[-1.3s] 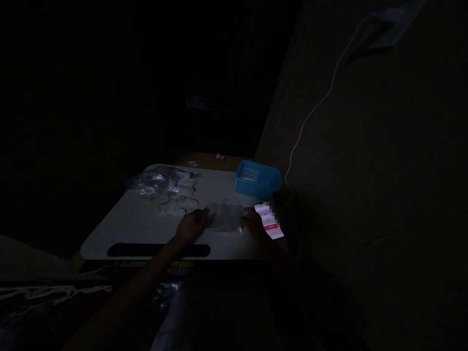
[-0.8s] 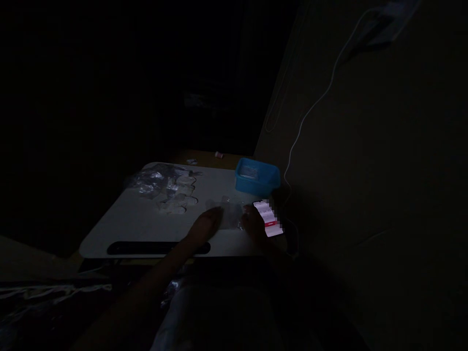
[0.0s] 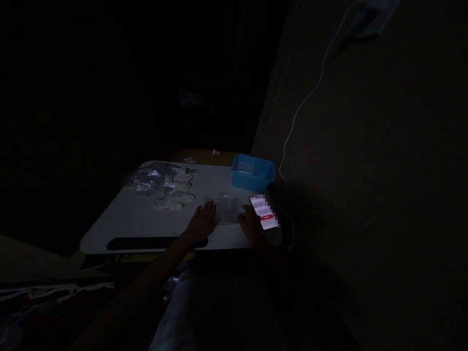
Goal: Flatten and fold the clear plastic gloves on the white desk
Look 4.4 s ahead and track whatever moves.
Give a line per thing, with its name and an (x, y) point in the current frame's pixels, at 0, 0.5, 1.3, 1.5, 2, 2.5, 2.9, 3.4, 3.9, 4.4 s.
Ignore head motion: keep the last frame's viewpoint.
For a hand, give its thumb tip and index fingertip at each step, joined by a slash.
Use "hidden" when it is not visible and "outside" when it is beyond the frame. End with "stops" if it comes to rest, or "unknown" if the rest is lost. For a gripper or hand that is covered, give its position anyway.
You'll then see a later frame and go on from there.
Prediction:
left hand: (218, 219)/(216, 207) (220, 215)/(221, 204) (221, 217)/(219, 204) (221, 217)/(217, 203) (219, 212)/(220, 202) (216, 209)/(216, 199) (222, 209)/(226, 200) (215, 207)/(218, 196) (215, 215)/(214, 201) (217, 212)/(218, 200)
right hand: (241, 216)/(240, 207) (224, 214)/(224, 202) (222, 213)/(223, 202) (223, 213)/(227, 202) (224, 212)/(229, 201) (224, 212)/(229, 200) (225, 211)/(229, 201) (225, 212)/(229, 201) (225, 212)/(230, 197) (221, 210)/(225, 199)

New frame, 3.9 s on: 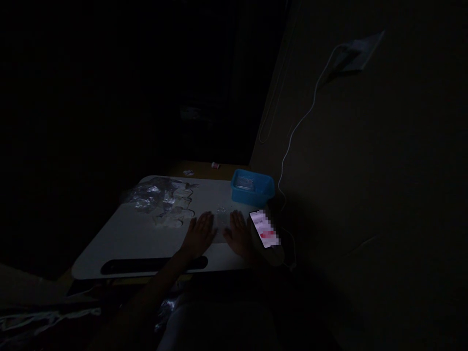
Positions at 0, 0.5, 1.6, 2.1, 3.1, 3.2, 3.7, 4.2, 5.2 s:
left hand: (215, 232)/(214, 217) (218, 229)/(218, 216) (217, 229)/(218, 218) (201, 220)/(201, 209) (220, 231)/(222, 219) (220, 232)/(220, 219) (213, 227)/(215, 214) (212, 239)/(221, 232) (228, 233)/(228, 231)
right hand: (225, 229)/(231, 213) (222, 227)/(225, 215) (230, 226)/(233, 215) (235, 228)/(237, 211) (225, 231)/(223, 218) (223, 231)/(223, 217) (234, 226)/(235, 216) (237, 238)/(233, 229) (243, 233)/(237, 222)

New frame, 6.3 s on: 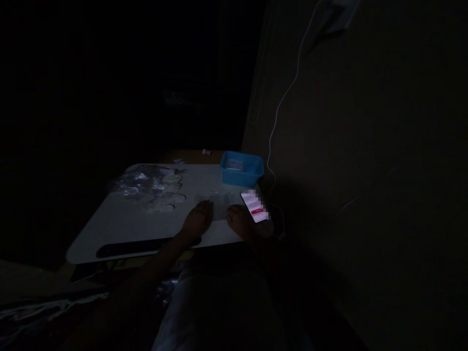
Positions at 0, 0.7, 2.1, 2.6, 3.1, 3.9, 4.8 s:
right hand: (229, 215)/(226, 215) (215, 215)/(213, 206) (213, 214)/(216, 202) (211, 213)/(209, 202) (219, 211)/(220, 201) (215, 207)/(218, 197) (216, 209)/(215, 198)

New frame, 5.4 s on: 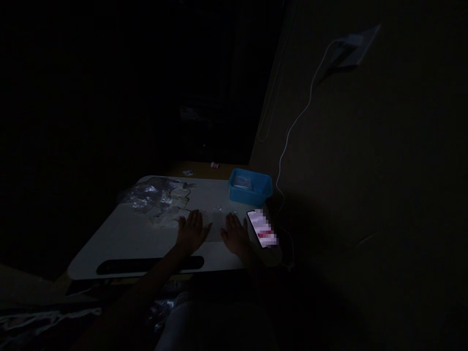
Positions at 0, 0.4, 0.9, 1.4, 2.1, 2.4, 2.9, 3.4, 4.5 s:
clear plastic glove: (216, 225) (218, 226) (216, 225) (220, 225) (220, 223) (222, 223) (221, 228) (223, 240) (223, 242)
left hand: (208, 226)/(203, 214) (215, 230)/(212, 217) (214, 231)/(211, 216) (212, 232)/(217, 218) (228, 234)/(232, 230) (229, 229)/(226, 229) (211, 215)/(213, 218) (214, 236)/(216, 226) (209, 271)/(218, 247)
right hand: (221, 230)/(225, 216) (222, 230)/(226, 216) (218, 230)/(221, 217) (226, 228)/(229, 214) (239, 228)/(243, 213) (240, 226)/(244, 214) (241, 217)/(236, 219) (232, 228)/(230, 217) (242, 241)/(231, 237)

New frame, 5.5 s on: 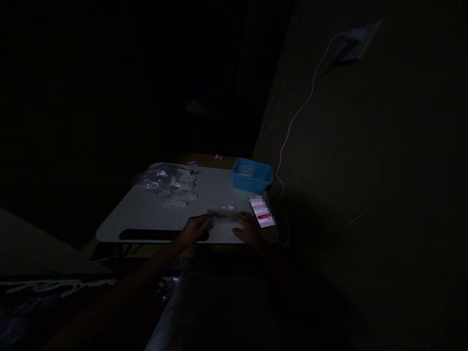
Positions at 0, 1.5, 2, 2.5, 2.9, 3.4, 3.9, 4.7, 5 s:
left hand: (211, 220)/(214, 221) (204, 218)/(207, 208) (209, 221)/(214, 211) stops
right hand: (233, 229)/(232, 221) (234, 220)/(233, 211) (234, 220)/(233, 210) (217, 221)/(216, 209) (217, 224)/(219, 212) (233, 217)/(237, 208) (215, 223)/(217, 211) (214, 220)/(217, 206) (221, 220)/(223, 209)

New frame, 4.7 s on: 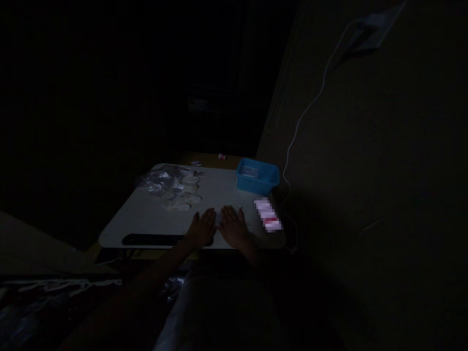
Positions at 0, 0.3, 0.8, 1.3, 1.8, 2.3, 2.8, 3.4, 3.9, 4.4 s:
left hand: (214, 227)/(217, 214) (215, 226)/(216, 214) (215, 226)/(216, 214) (215, 226)/(217, 214) (214, 225)/(213, 214) (213, 225)/(212, 218) (218, 236)/(220, 224) (223, 254)/(230, 236) (235, 238)/(236, 225) (218, 252)/(222, 236)
right hand: (218, 224)/(221, 209) (226, 224)/(227, 212) (238, 218)/(240, 207) (231, 223)/(231, 212) (240, 226)/(237, 220) (243, 224)/(237, 217) (234, 226)/(229, 216) (234, 214)/(230, 208) (241, 224)/(234, 214) (229, 250)/(225, 232)

